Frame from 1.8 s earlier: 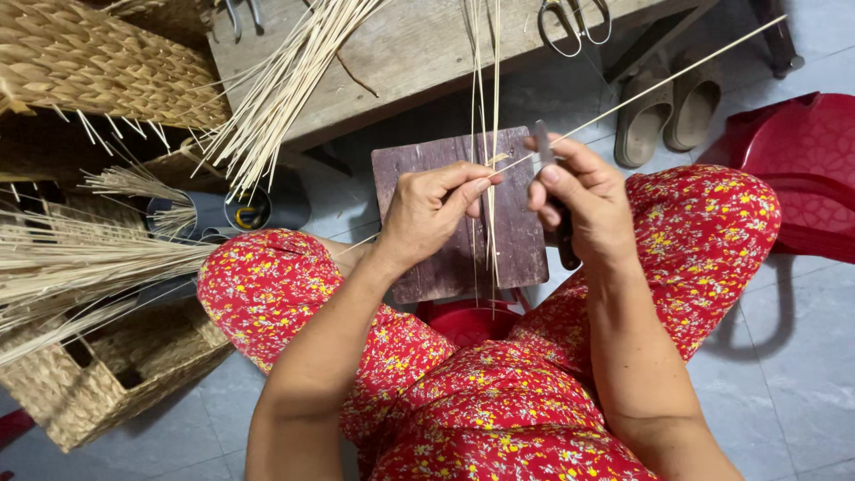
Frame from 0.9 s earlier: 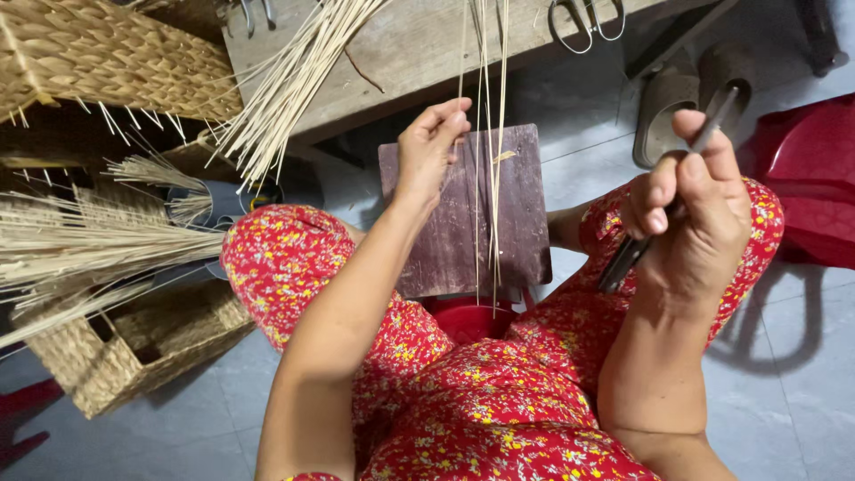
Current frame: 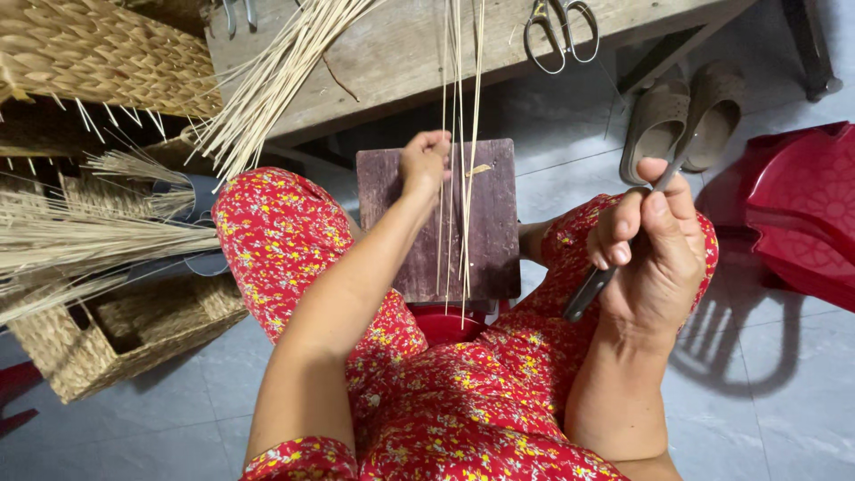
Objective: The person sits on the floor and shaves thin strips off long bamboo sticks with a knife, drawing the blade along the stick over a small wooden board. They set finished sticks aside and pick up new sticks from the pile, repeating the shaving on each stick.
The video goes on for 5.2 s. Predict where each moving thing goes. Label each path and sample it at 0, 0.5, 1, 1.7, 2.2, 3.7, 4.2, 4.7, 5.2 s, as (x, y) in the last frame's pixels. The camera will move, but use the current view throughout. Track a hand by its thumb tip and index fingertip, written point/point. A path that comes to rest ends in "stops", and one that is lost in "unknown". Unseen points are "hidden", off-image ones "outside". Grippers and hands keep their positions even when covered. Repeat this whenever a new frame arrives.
black-handled knife: (633, 227) (651, 231) (527, 193) (521, 204) (514, 209) (553, 159) (573, 177) (513, 176) (683, 162)
thin bamboo stick: hidden hidden hidden hidden hidden (419, 141) (398, 108) (454, 137) (407, 100)
left hand: (450, 134)/(451, 128) (383, 58)/(373, 31) (249, 30)/(252, 30) outside outside (348, 157)/(357, 159) (360, 128)/(369, 132) (382, 151)/(386, 155) (342, 127)/(352, 132)
right hand: (665, 201)/(647, 177) (694, 200)/(689, 171) (538, 169)/(541, 135) (527, 177)/(525, 146) (519, 182)/(516, 153) (562, 130)/(562, 96) (589, 135)/(603, 91) (513, 152)/(514, 117) (699, 125)/(709, 102)

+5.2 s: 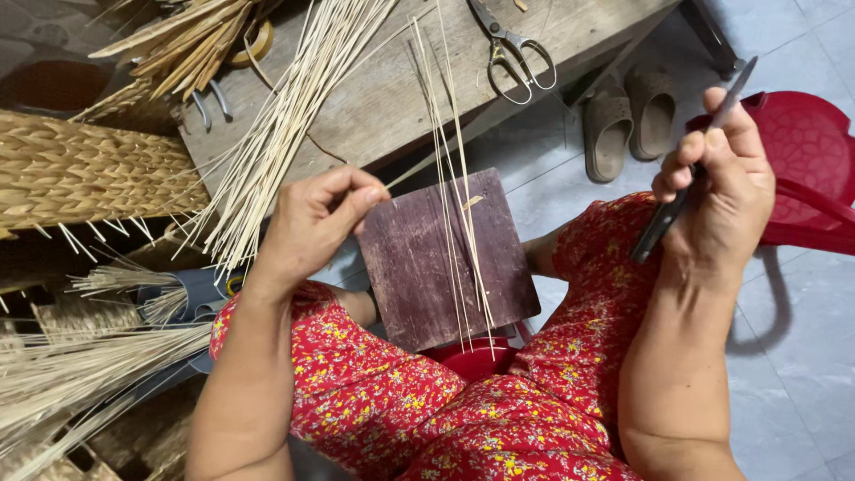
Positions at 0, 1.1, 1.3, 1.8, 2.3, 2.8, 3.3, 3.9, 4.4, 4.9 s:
black-handled knife: (695, 160) (671, 185) (663, 196) (553, 212) (601, 205) (554, 212) (646, 195) (533, 223) (646, 196) (512, 234)
thin bamboo stick: (434, 158) (468, 180) (466, 166) (498, 190) (471, 159) (489, 192) (461, 174) (500, 193) (457, 193) (517, 180)
left hand: (379, 195)/(386, 197) (409, 203)/(415, 210) (407, 197)/(416, 205) (438, 214)/(442, 224) (411, 198)/(418, 210) (433, 213)/(436, 223) (404, 205)/(410, 219) (441, 219)/(443, 231) (393, 212)/(398, 228) (444, 216)/(448, 223)
right hand: (701, 128)/(702, 107) (695, 135)/(691, 115) (681, 153)/(678, 117) (547, 192)/(533, 168) (602, 174)/(597, 134) (552, 187)/(540, 160) (657, 151)/(659, 110) (527, 205)/(511, 180) (664, 147)/(663, 120) (501, 218)/(487, 179)

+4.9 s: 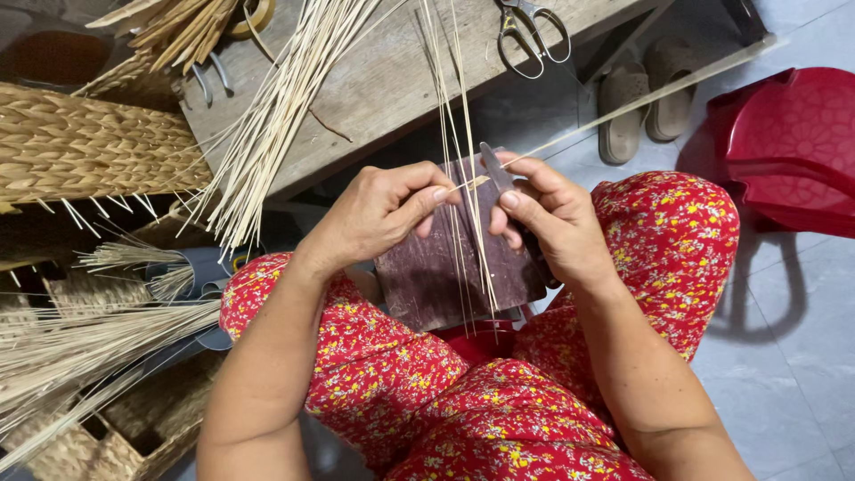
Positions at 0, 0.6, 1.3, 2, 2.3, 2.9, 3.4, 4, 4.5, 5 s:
black-handled knife: (517, 214) (531, 205) (570, 191) (678, 170) (538, 210) (543, 202) (582, 204) (560, 195) (553, 213) (529, 210)
thin bamboo stick: (524, 156) (493, 173) (492, 174) (468, 170) (478, 165) (474, 182) (471, 170) (470, 186) (469, 178) (476, 185)
left hand: (446, 193)/(450, 202) (458, 193)/(470, 190) (451, 192)/(456, 190) (416, 193)/(422, 194) (429, 193)/(432, 194) (435, 202)/(442, 201) (424, 196)/(427, 197) (423, 206)/(431, 217) (421, 203)/(429, 213) (438, 205)/(445, 214)
right hand: (506, 197)/(493, 155) (529, 190)/(506, 158) (569, 181)/(551, 140) (703, 115)/(707, 80) (535, 195)/(525, 148) (544, 180)/(536, 145) (571, 175)/(565, 123) (558, 172)/(544, 142) (548, 192)/(539, 139) (524, 193)/(507, 160)

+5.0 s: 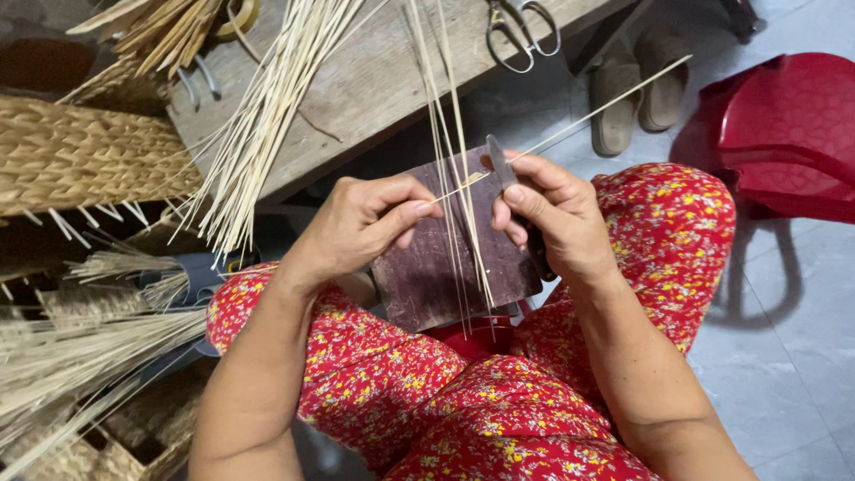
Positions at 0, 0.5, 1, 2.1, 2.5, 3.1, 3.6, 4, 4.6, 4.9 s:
black-handled knife: (520, 207) (665, 152) (517, 206) (510, 207) (606, 172) (520, 228) (437, 241) (491, 177) (468, 204) (536, 171)
thin bamboo stick: (465, 184) (441, 165) (463, 195) (446, 191) (434, 197) (287, 126) (201, 142) (442, 136) (471, 135) (464, 153)
left hand: (427, 205)/(435, 214) (399, 195)/(411, 203) (444, 206)/(451, 217) (425, 202)/(434, 212) (408, 204)/(421, 210) (288, 117)/(290, 97) (301, 151)/(286, 137) (395, 182)/(404, 166) (409, 189)/(410, 173) (383, 202)/(389, 188)
right hand: (513, 190)/(495, 157) (673, 123)/(674, 76) (514, 196)/(495, 166) (506, 192)/(481, 158) (609, 151)/(590, 117) (508, 207)/(483, 186) (420, 225)/(389, 178) (483, 149)/(469, 112) (459, 183)/(444, 146) (534, 142)/(521, 110)

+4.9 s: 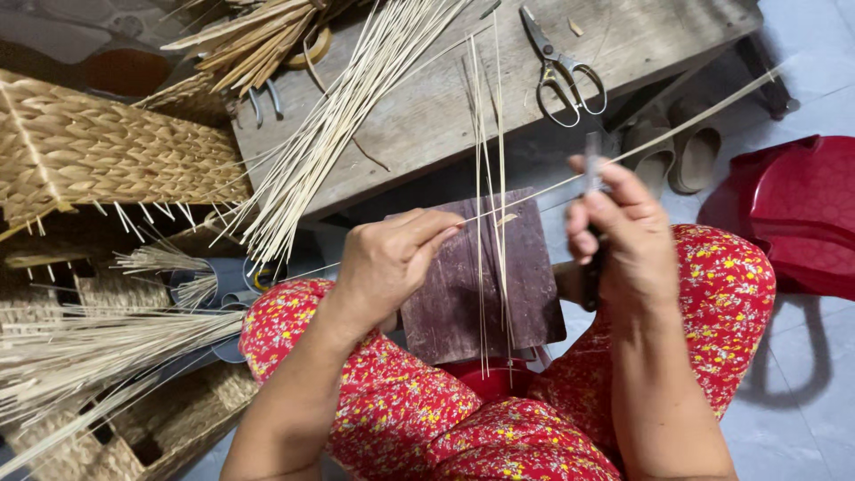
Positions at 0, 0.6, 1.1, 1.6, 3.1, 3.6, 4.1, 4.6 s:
black-handled knife: (592, 222) (559, 254) (543, 248) (639, 218) (640, 230) (666, 242) (579, 248) (732, 231)
thin bamboo stick: (528, 198) (547, 177) (543, 204) (519, 214) (521, 214) (487, 187) (553, 208) (520, 214)
left hand: (448, 233)/(456, 221) (454, 233)/(469, 221) (466, 242)/(478, 238) (430, 247)/(442, 242) (445, 238)/(456, 229) (432, 223)/(443, 212) (466, 238)/(477, 229) (429, 237)/(440, 229)
right hand: (593, 194)/(582, 164) (554, 239)/(543, 190) (540, 234)/(528, 200) (644, 197)/(639, 162) (647, 204)/(641, 169) (678, 207)/(684, 168) (575, 228)/(563, 193) (762, 189)/(773, 159)

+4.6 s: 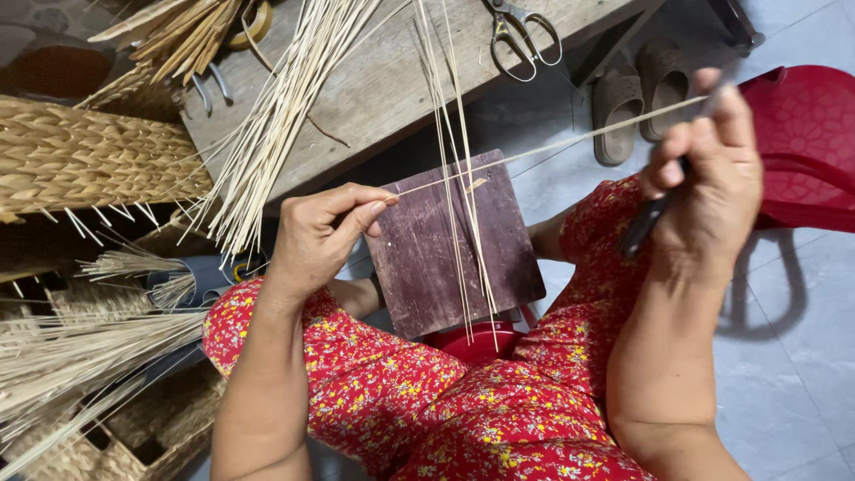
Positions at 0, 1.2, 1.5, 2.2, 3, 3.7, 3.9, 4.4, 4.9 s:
black-handled knife: (679, 166) (620, 166) (523, 217) (539, 203) (701, 171) (599, 177) (703, 170) (649, 165) (637, 172)
thin bamboo stick: (468, 171) (493, 168) (514, 159) (522, 156) (486, 151) (495, 168) (408, 121) (437, 176) (445, 180)
left hand: (377, 205)/(388, 195) (407, 208)/(416, 208) (423, 207)/(432, 207) (418, 205)/(437, 190) (383, 198)/(396, 190) (411, 204)/(422, 203) (373, 182)/(388, 177) (438, 196)/(439, 187) (453, 213)/(437, 195)
right hand: (703, 117)/(713, 86) (626, 134)/(622, 100) (516, 198)/(503, 153) (532, 183)/(521, 146) (715, 121)/(725, 86) (603, 148)/(600, 118) (729, 121)/(737, 99) (667, 139)/(665, 120) (651, 146)/(648, 127)

